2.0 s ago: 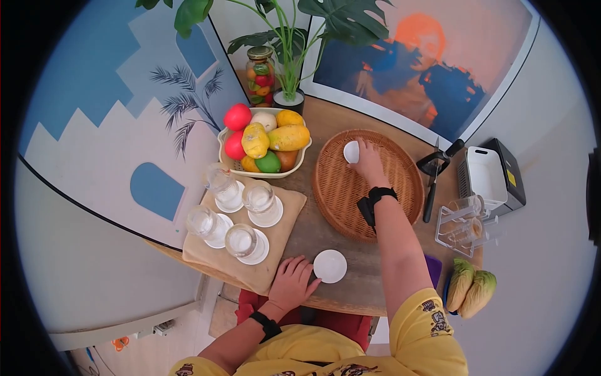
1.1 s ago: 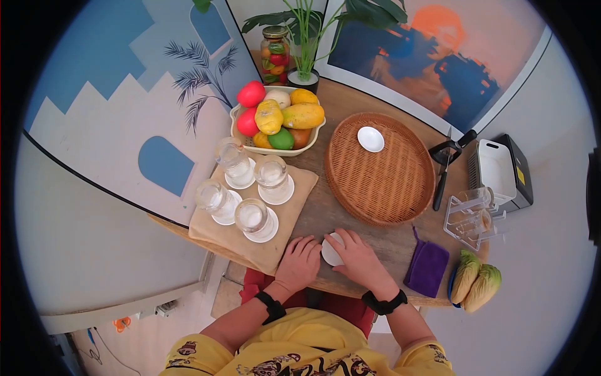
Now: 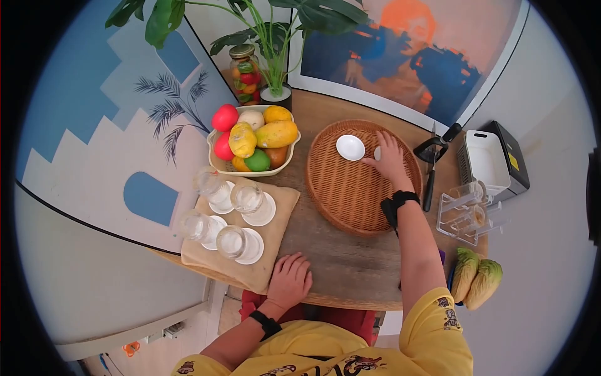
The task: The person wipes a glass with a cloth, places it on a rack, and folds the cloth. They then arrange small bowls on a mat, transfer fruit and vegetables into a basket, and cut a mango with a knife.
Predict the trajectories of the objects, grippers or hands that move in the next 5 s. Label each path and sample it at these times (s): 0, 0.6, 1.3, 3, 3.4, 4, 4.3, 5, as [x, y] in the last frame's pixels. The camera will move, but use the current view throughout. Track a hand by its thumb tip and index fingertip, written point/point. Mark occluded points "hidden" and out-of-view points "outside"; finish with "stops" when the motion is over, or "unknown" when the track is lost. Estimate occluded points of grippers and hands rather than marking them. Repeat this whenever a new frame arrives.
round red fruit: [225, 118] [225, 118] [225, 118] [355, 135] [362, 134] [355, 141] stops
right hand: [365, 161]/[381, 132] [347, 164]/[358, 130] [328, 119]/[334, 93] [348, 148]/[361, 118] [351, 137]/[369, 120] [355, 156]/[346, 123] [346, 155]/[343, 119] [221, 129]/[218, 111]

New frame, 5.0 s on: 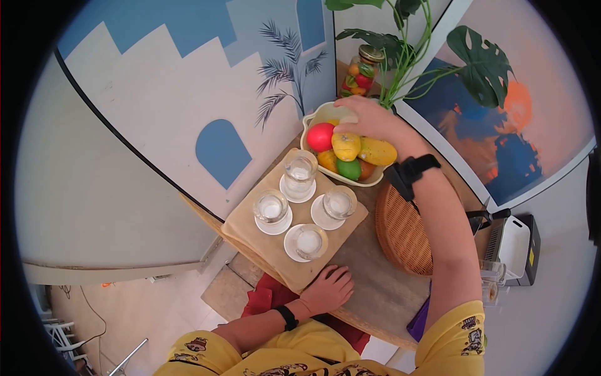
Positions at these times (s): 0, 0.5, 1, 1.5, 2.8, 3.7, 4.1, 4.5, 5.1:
round red fruit: [321, 136] [319, 137] [364, 106] [460, 204] [450, 208] stops
green-tipped napa cabbage: [471, 347] [471, 347] [471, 347] [471, 347] [471, 347] [471, 347] [471, 347] [470, 351] [484, 355]
left hand: [350, 292]/[349, 282] [349, 293]/[349, 284] [350, 292]/[348, 283] [351, 292]/[351, 284] [351, 291]/[352, 284] [351, 290]/[352, 284] [351, 290]/[352, 284] [351, 292]/[351, 285] [372, 315]/[381, 294]
right hand: [339, 123]/[339, 103] [323, 153]/[317, 129] [360, 128]/[365, 87] [450, 209]/[468, 192] [449, 269]/[458, 262] [446, 324]/[463, 319] [467, 356]/[471, 362] [461, 353]/[470, 353] [471, 358]/[480, 358]

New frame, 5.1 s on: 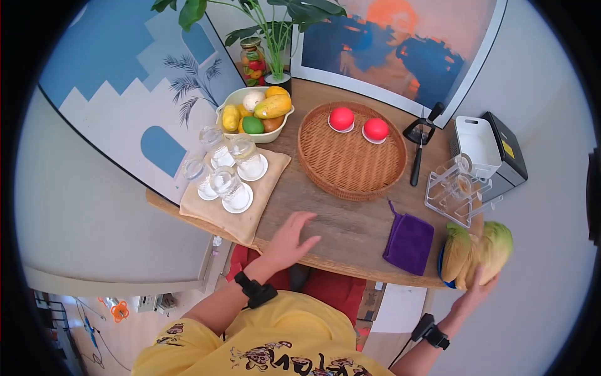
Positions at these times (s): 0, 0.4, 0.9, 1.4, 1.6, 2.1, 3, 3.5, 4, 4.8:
green-tipped napa cabbage: [490, 253] [329, 227] [310, 239] [320, 239] [332, 238] [352, 245] [335, 244] [327, 240] [315, 226] [318, 222]
left hand: [316, 241]/[314, 215] [330, 249]/[317, 212] [301, 242]/[302, 219] [317, 254]/[308, 218] [328, 266]/[317, 220] [333, 264]/[337, 227] [321, 242]/[323, 208] [329, 256]/[315, 209] [311, 234]/[298, 201] [318, 235]/[299, 200]
right hand: [479, 265]/[493, 264] [326, 260]/[357, 231] [319, 251]/[330, 220] [343, 244]/[360, 217] [339, 252]/[352, 220] [375, 242]/[354, 231] [333, 268]/[366, 224] [335, 257]/[360, 222] [334, 252]/[339, 227] [347, 253]/[357, 225]

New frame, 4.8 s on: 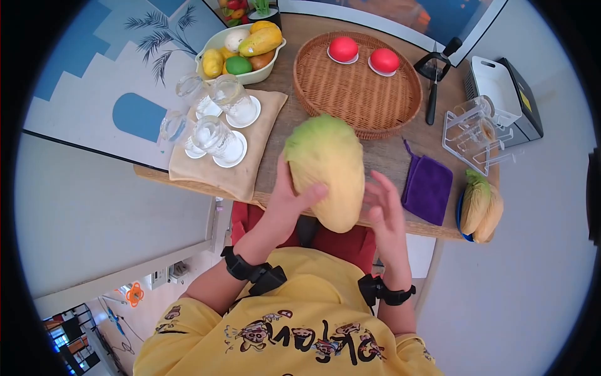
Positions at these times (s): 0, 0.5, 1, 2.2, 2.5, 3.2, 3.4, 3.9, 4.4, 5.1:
green-tipped napa cabbage: [328, 172] [377, 174] [353, 180] [369, 138] [371, 92] [333, 84] stops
left hand: [329, 189]/[301, 145] [362, 252]/[391, 219] [347, 206]/[331, 153] [300, 176]/[296, 157] [300, 176]/[296, 165] stops
right hand: [365, 208]/[375, 171] [400, 199]/[378, 182] [364, 216]/[392, 173] [369, 155]/[394, 127] [372, 96]/[392, 85] [328, 85]/[356, 78] [328, 85]/[355, 81] [338, 92]/[363, 84] [489, 206]/[499, 206] [493, 219]/[498, 221]

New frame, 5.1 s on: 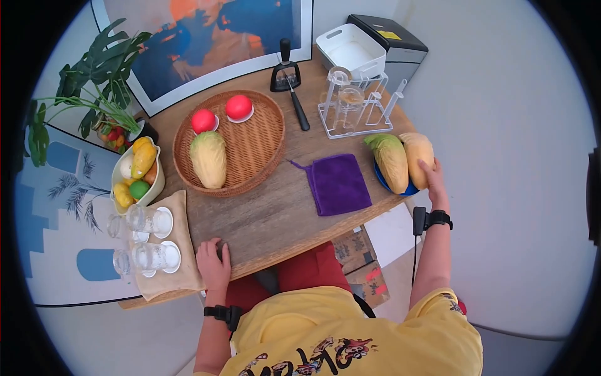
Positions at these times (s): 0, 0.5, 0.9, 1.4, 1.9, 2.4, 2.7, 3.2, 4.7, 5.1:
pale yellow napa cabbage: [419, 159] [428, 152] [304, 187] [233, 250] [243, 251] [240, 245] [238, 235] [249, 237] [273, 207] [243, 240]
left hand: [224, 246]/[219, 241] [224, 249]/[219, 242] [290, 246]/[261, 211] [238, 270]/[229, 242] [252, 288]/[226, 244] [249, 280]/[222, 240] [244, 271]/[211, 234] [220, 272]/[209, 236] [249, 270]/[231, 237] [250, 275]/[224, 232]
right hand: [420, 159]/[430, 155] [430, 155]/[442, 154] [313, 216]/[339, 169] [246, 283]/[221, 258] [241, 252]/[236, 222] [250, 247]/[255, 201] [250, 272]/[252, 223] [265, 283]/[258, 222] [287, 215]/[280, 201] [258, 256]/[269, 203]

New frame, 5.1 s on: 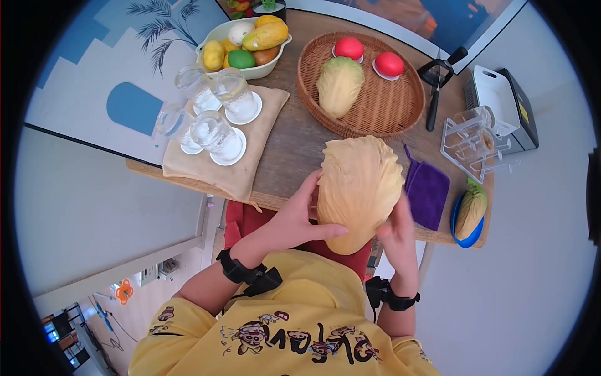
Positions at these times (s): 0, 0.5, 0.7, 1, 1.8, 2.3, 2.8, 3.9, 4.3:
pale yellow napa cabbage: [358, 193] [350, 191] [340, 182] [328, 174] [374, 184] [354, 186] [401, 138] [375, 99] [376, 100]
left hand: [345, 233]/[332, 168] [336, 231]/[325, 167] [334, 206]/[322, 162] [324, 194]/[310, 157] [358, 249]/[369, 195] [349, 217]/[324, 154] [338, 111]/[312, 73] [343, 85]/[313, 58] [346, 87]/[317, 56]
right hand: [381, 223]/[399, 176] [409, 204]/[409, 169] [349, 228]/[362, 183] [372, 205]/[388, 174] [378, 209]/[378, 180] [361, 213]/[372, 177] [407, 144]/[410, 127] [378, 92]/[376, 89] [378, 94]/[380, 91]

